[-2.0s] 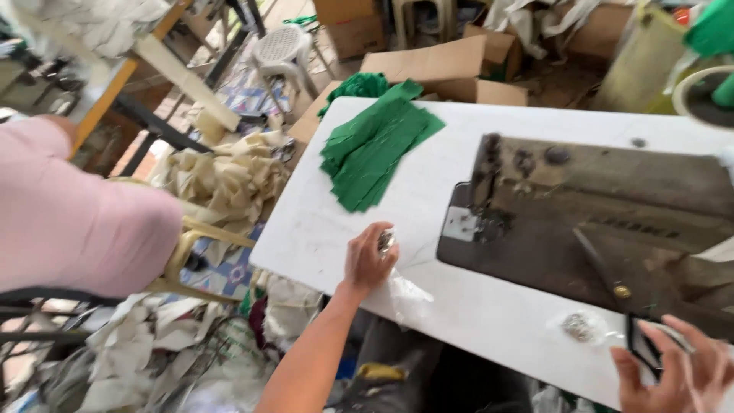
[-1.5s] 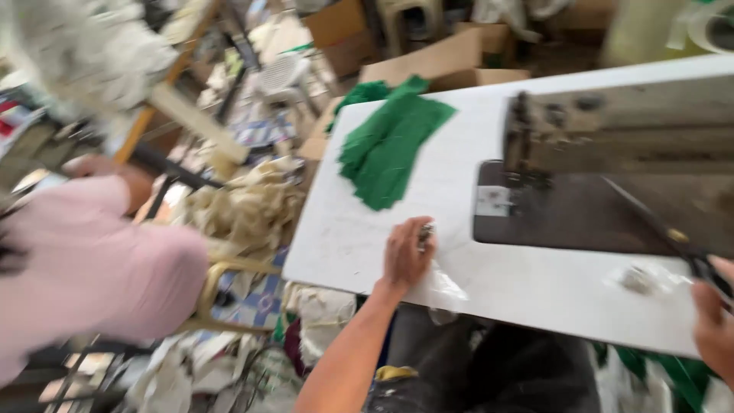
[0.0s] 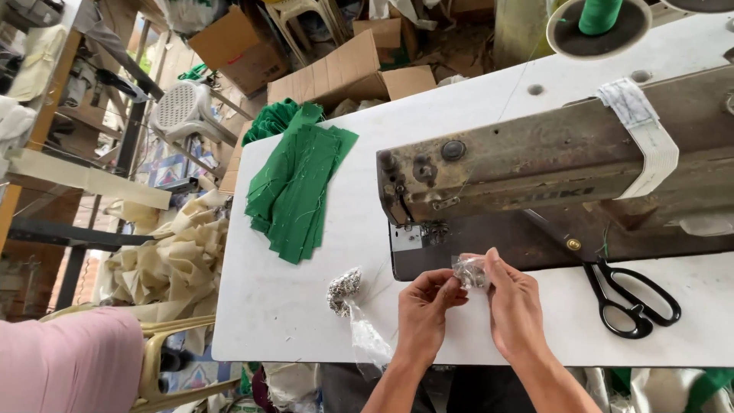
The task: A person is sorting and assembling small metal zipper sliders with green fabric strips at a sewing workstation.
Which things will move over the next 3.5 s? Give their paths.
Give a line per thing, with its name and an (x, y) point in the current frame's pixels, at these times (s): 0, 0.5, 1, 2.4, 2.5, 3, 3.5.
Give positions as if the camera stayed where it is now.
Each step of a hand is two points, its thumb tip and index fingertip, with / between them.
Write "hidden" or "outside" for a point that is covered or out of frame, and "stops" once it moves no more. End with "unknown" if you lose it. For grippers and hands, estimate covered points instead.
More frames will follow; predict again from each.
small clear plastic slider packet: (470, 272) (446, 280) (446, 292) (496, 275) (487, 280) (448, 287) (440, 276)
handful of loose metal zipper sliders: hidden hidden hidden hidden (492, 293) (473, 295) (454, 297)
left hand: (456, 280)/(459, 276) (431, 270)/(428, 268) (427, 309)/(432, 289) (480, 282)/(473, 281) (471, 285)/(469, 277) (441, 289)/(436, 282) (443, 291)/(426, 266)
right hand: (492, 250)/(459, 262) (471, 272)/(445, 264) (462, 281)/(440, 276) (504, 258)/(480, 256) (502, 258)/(477, 254) (471, 266)/(450, 262) (464, 264)/(441, 262)

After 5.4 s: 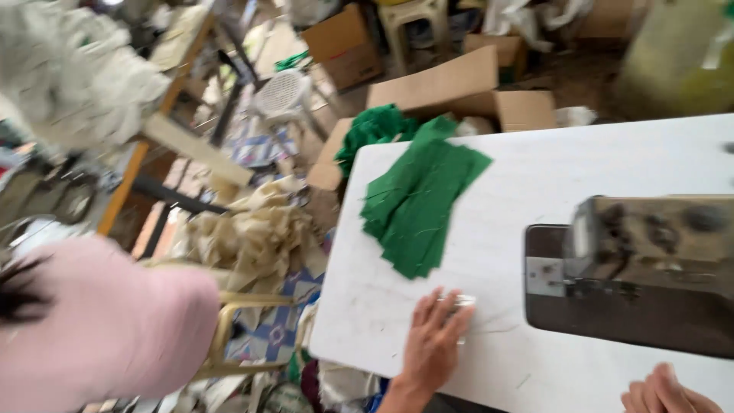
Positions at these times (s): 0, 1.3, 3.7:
large clear bag of metal zipper sliders: (462, 310) (434, 283) (416, 300)
left hand: (453, 327)/(472, 309) (437, 300)/(430, 268) outside
right hand: (658, 366)/(665, 412) (452, 264)/(457, 268) unknown

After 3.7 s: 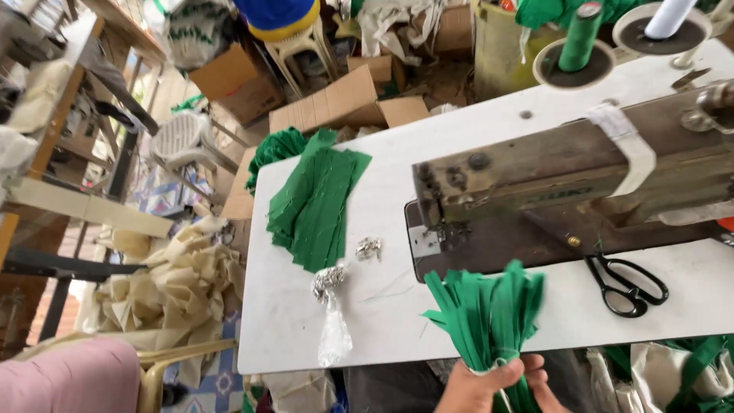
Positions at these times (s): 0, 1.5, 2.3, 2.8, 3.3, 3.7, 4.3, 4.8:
green zipper bundle with thin green tie: (493, 350) (531, 245) stops
green zipper bundle with white tie: hidden (417, 373) (410, 358) (402, 361) (403, 357) (403, 356) (402, 354) (414, 353)
left hand: (521, 357)/(524, 340) (390, 338)/(388, 311) (418, 347)/(430, 346) (390, 339)/(413, 355) (421, 355)/(415, 366) (394, 338)/(414, 332) (401, 338)/(418, 338) (409, 337)/(419, 345)

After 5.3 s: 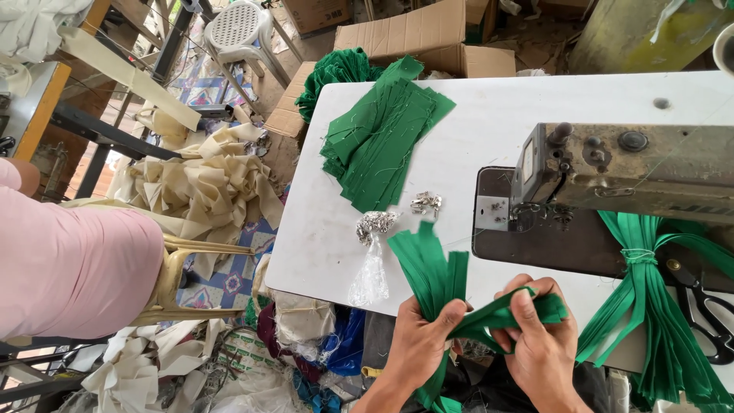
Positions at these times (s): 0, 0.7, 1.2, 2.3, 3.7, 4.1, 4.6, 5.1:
green zipper bundle with white tie: (461, 321) (459, 322) (467, 312) (457, 313) (454, 314) (455, 312) (452, 310) (449, 308)
left hand: (463, 304)/(469, 308) (455, 289)/(479, 301) (479, 304)/(480, 294) (456, 291)/(467, 296) (460, 292)/(460, 305) (462, 295)/(459, 289) (453, 288)/(453, 283) (435, 282)/(450, 278)
right hand: (523, 295)/(524, 295) (534, 280)/(521, 285) (477, 281)/(491, 283) (480, 282)/(481, 264) (467, 291)/(470, 263) (467, 308)/(469, 280) (476, 290)/(472, 270) (497, 273)/(476, 295)

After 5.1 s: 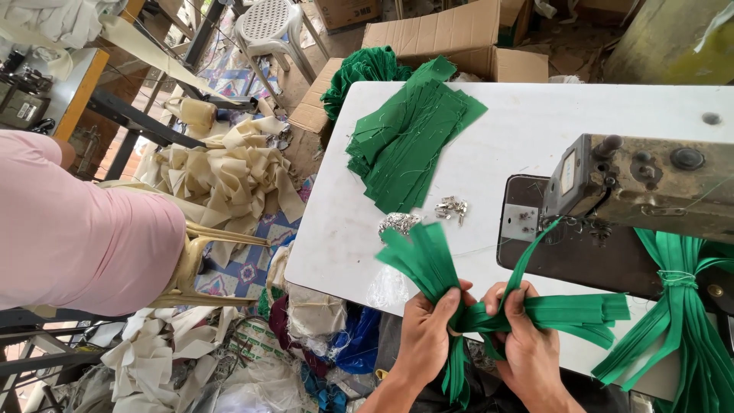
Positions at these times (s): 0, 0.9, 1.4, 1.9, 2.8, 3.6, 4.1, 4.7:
green zipper bundle with white tie: (468, 318) (478, 317) (476, 319) (474, 319) (474, 317) (487, 322) (558, 322) outside
left hand: (455, 290)/(471, 287) (479, 303)/(487, 297) (480, 302)/(482, 300) (474, 297)/(478, 305) (467, 295)/(471, 287) (482, 305)/(475, 298) (504, 322)/(533, 294) outside
right hand: (521, 286)/(497, 306) (498, 299)/(491, 297) (486, 317)/(482, 287) (486, 303)/(489, 280) (499, 331)/(502, 293) (494, 318)/(485, 292) (498, 314)/(503, 294) outside

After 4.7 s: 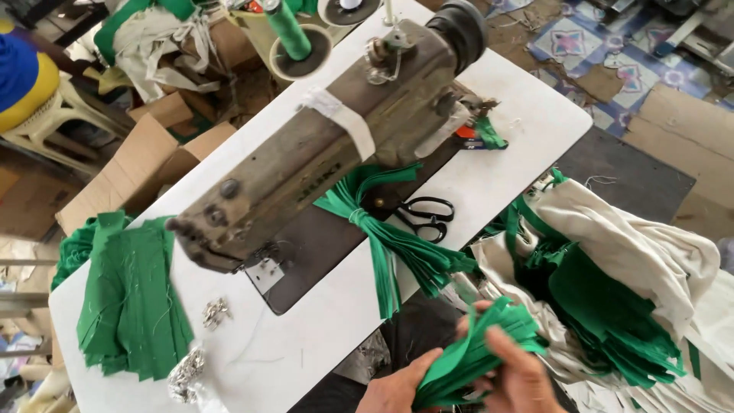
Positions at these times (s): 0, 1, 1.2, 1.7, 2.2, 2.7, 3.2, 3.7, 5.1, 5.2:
green zipper bundle with thin green tie: (360, 218) (360, 218) (360, 218) (360, 218) (367, 220) (364, 331) (366, 352) (351, 352) (357, 366) (356, 363)
green zipper bundle with white tie: (459, 369) (604, 284) (703, 206) (574, 205) (487, 248) stops
left hand: (439, 400)/(442, 340) (520, 332)/(495, 284) (474, 335)/(455, 305) (446, 354)/(435, 336) (391, 322)/(390, 320) (383, 319)/(387, 334) (371, 347)/(383, 337) outside/(367, 364) (372, 352)/(368, 340) (364, 351)/(348, 333)
right hand: (492, 323)/(480, 303) (637, 310)/(637, 321) (693, 243)/(688, 259) (555, 228)/(564, 252) (374, 239)/(396, 233) (400, 349)/(413, 305) (384, 322)/(389, 298) (362, 339)/(373, 325) (358, 336)/(372, 328) (366, 323)/(375, 317)

